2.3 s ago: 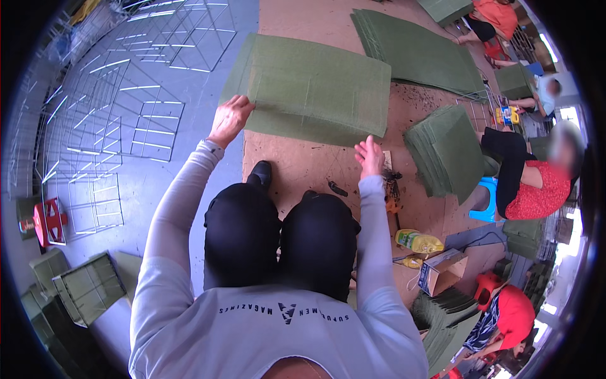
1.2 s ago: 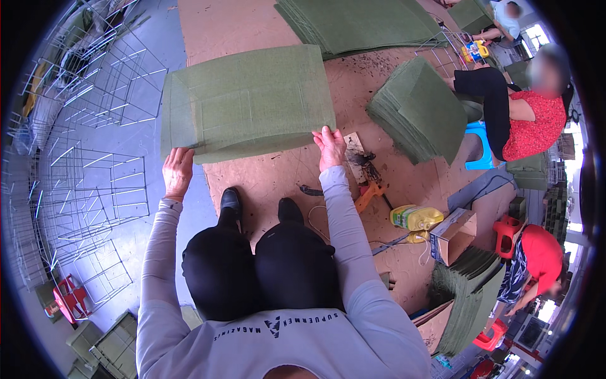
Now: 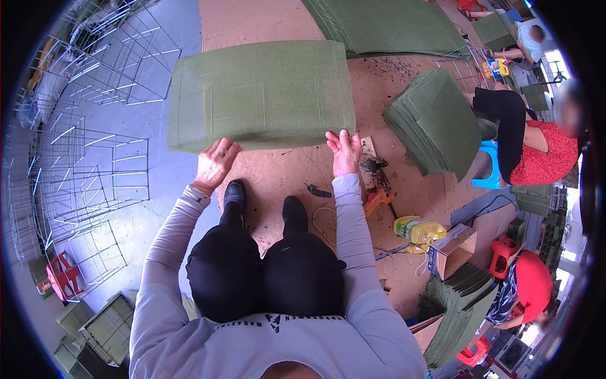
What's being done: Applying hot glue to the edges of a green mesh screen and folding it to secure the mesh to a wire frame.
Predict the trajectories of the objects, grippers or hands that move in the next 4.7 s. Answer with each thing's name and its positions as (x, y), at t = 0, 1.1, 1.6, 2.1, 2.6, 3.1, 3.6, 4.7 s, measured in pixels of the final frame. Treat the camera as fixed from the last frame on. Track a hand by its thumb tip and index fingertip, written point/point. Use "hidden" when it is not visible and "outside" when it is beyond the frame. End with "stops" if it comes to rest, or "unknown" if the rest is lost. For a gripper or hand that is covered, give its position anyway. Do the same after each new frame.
left hand: (236, 154)/(238, 147) (305, 140)/(309, 142) (310, 133)/(315, 138) (214, 127)/(224, 136) (190, 152)/(198, 152) (179, 141)/(190, 152) (182, 152)/(188, 159) (186, 155)/(195, 157)
right hand: (345, 131)/(344, 129) (349, 136)/(343, 137) (356, 133)/(351, 129) (361, 130)/(361, 126) (364, 129)/(365, 126) stops

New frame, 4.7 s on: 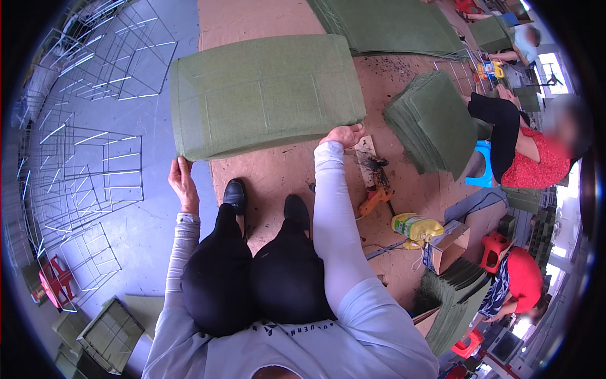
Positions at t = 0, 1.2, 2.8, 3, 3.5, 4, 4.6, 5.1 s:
green mesh sheet: (268, 93) (261, 82) (273, 80) (284, 84) (273, 81) (268, 79) (263, 74) (260, 76)
orange hot glue gun: (379, 189) (379, 189) (379, 189) (379, 189) (368, 187) (393, 172) (331, 154) (328, 153)
left hand: (179, 157)/(189, 160) (168, 135)/(172, 134) (291, 132)/(311, 116) (296, 132)/(315, 119) (295, 125)/(308, 116) (308, 110)/(310, 106) (305, 100)/(307, 98) (301, 97)/(305, 95)
right hand: (360, 125)/(358, 121) (348, 121)/(343, 116) (337, 123)/(332, 127) (366, 175)/(368, 176) (362, 199)/(364, 198) (381, 192)/(387, 176) (320, 179)/(319, 165) (318, 173)/(319, 163)

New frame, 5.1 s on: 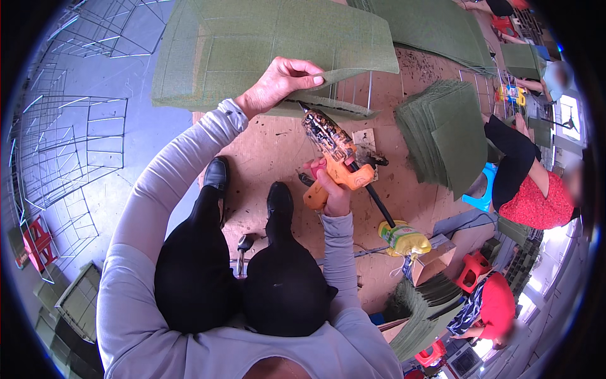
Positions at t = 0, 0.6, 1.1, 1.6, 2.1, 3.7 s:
green mesh sheet: (273, 45) (275, 44) (270, 45) (264, 36) (257, 31) (264, 32)
orange hot glue gun: (336, 156) (332, 154) (329, 152) (314, 147) (308, 145) (340, 158)
left hand: (318, 81)/(324, 79) (316, 78)/(321, 77) (308, 68)/(312, 66) (293, 50)/(300, 47) (290, 37)/(296, 31) (289, 47)/(295, 43)

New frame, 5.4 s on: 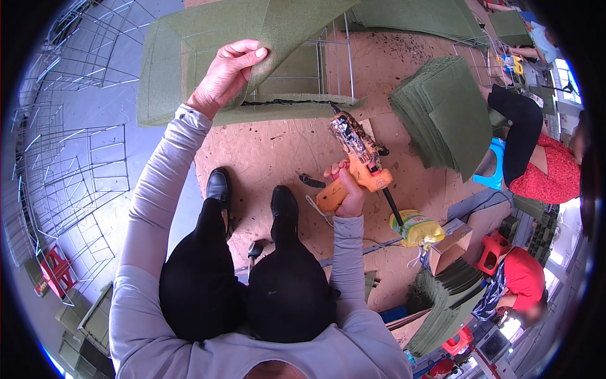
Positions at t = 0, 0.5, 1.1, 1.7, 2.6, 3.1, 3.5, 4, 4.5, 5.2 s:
green mesh sheet: hidden (237, 38) (238, 37) (237, 37) (239, 38) (245, 42) (246, 41) (251, 45) (250, 36) (249, 27)
orange hot glue gun: (358, 159) (373, 162) (375, 162) (365, 160) (346, 156) (335, 155) (335, 155) (386, 190) (377, 179) (376, 203)
right hand: (342, 171)/(346, 162) (356, 172)/(359, 164) (357, 172)/(359, 165) (348, 172)/(351, 164) (325, 173)/(328, 164) (317, 171)/(319, 161) (319, 174)/(319, 164) (379, 194)/(374, 188) (364, 185)/(357, 187) (358, 154)/(387, 143)

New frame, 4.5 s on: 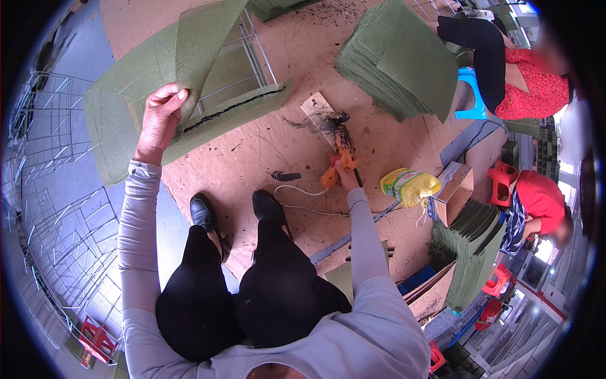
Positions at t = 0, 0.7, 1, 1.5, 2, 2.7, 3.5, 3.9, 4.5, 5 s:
green mesh sheet: (161, 72) (163, 62) (152, 78) (171, 82) (178, 84) (183, 86) (185, 88) stops
orange hot glue gun: (343, 152) (346, 176) stops
right hand: (337, 162)/(333, 165) (320, 133)/(346, 112) (323, 131)/(344, 116) (322, 55)/(298, 82) (283, 80)/(289, 86) (292, 92)/(293, 95) (293, 101)/(290, 103) (292, 101)/(285, 101) (293, 103)/(284, 103) (289, 105)/(281, 101)

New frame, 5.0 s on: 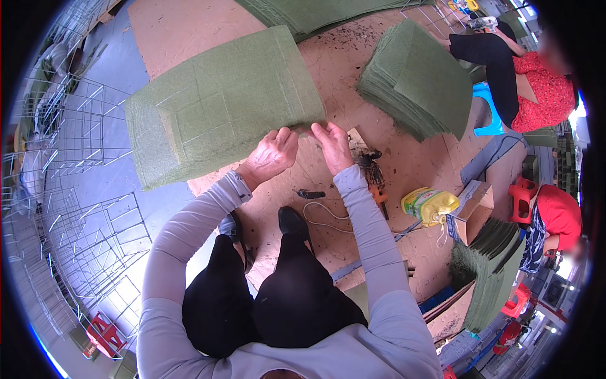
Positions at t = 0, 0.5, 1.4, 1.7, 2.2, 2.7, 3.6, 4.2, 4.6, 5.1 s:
left hand: (285, 151)/(286, 145) (288, 154)/(288, 147) (286, 150)/(284, 143) (289, 151)/(286, 142) (293, 150)/(291, 142) (290, 148)/(290, 141) (277, 162)/(273, 156) (275, 138)/(279, 148) stops
right hand: (317, 124)/(310, 121) (313, 129)/(309, 123) (304, 126)/(305, 124) (312, 128)/(312, 125) (307, 134)/(301, 110) (304, 136)/(298, 111) (304, 141)/(290, 108) (302, 141)/(289, 107) (300, 142)/(290, 106) (285, 150)/(288, 112)

